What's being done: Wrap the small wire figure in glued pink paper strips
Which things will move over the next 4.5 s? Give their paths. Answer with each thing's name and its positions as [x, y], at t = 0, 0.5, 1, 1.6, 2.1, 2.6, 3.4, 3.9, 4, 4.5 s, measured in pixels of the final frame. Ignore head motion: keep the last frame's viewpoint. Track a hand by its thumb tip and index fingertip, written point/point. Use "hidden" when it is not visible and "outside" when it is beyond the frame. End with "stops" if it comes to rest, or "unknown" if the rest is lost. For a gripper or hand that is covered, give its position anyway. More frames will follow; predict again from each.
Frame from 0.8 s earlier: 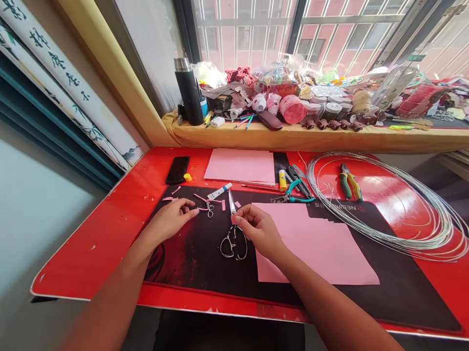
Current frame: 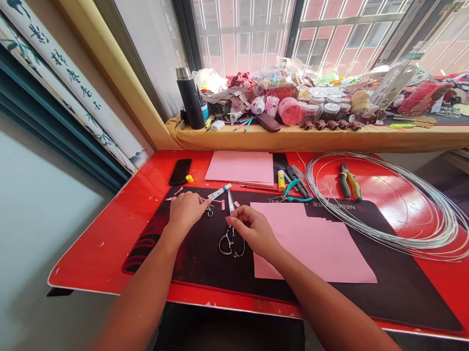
small wire figure partly wrapped in pink paper: [210, 207] [208, 207] [209, 193] [223, 195] [232, 196] [232, 196] [232, 199] stops
small pink paper strip: [229, 220] [228, 221] [229, 221] [238, 210] [239, 211] [238, 211] [240, 210] stops
left hand: [211, 199]/[203, 204] [212, 201]/[204, 210] [212, 190]/[208, 196] [226, 193]/[223, 194] [234, 197]/[233, 198] stops
right hand: [228, 217]/[232, 222] [228, 218]/[232, 223] [227, 218]/[232, 222] [239, 208]/[241, 214] [240, 207]/[242, 214] [237, 209]/[241, 215] [237, 211]/[241, 213] stops

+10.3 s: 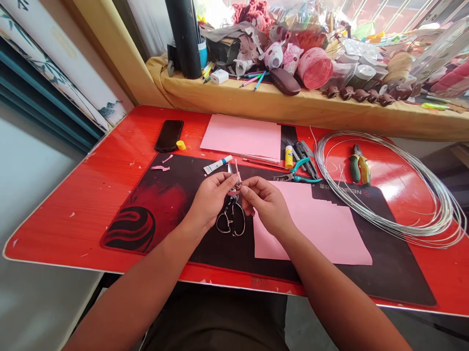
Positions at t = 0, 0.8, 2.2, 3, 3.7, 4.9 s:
small wire figure partly wrapped in pink paper: [237, 181] [238, 183] [240, 183] [244, 182] [243, 180] [247, 176]
left hand: [243, 175]/[239, 183] [247, 176]/[238, 185] [239, 172]/[242, 182] [243, 186]/[236, 182] [242, 186]/[238, 188] [246, 183]/[240, 190]
right hand: [240, 186]/[241, 192] [237, 191]/[242, 192] [240, 192]/[245, 194] [248, 186]/[250, 188] [244, 188]/[248, 191] [244, 189]/[241, 190]

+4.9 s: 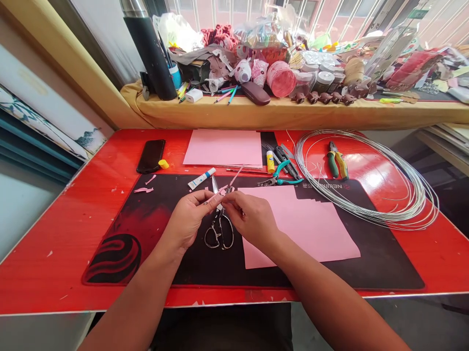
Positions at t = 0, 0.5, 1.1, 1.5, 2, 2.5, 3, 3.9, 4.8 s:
small wire figure partly wrapped in pink paper: [226, 188] [226, 187] [218, 183] [224, 184] [226, 184] [230, 185] [230, 184] [227, 184] [226, 186]
left hand: [225, 195]/[222, 203] [223, 191]/[221, 200] [214, 186]/[213, 189] [219, 190]/[219, 195] [224, 192]/[223, 197] [228, 196]/[224, 193] [228, 198]/[225, 192] [228, 196]/[223, 196] [225, 196]/[220, 194]
right hand: [225, 201]/[223, 202] [226, 201]/[220, 200] [227, 192]/[225, 194] [227, 192]/[227, 195] [228, 192]/[233, 199] [230, 189]/[237, 198] [231, 189]/[237, 198] [225, 193]/[232, 200] [227, 193]/[230, 194]

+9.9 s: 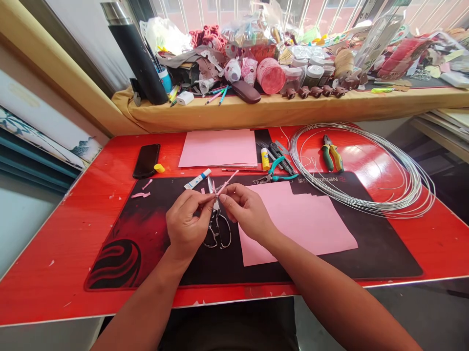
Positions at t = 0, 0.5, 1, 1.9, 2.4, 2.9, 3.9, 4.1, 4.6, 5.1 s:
left hand: [212, 198]/[215, 199] [215, 198]/[218, 200] [215, 195]/[213, 197] [219, 198]/[218, 200] stops

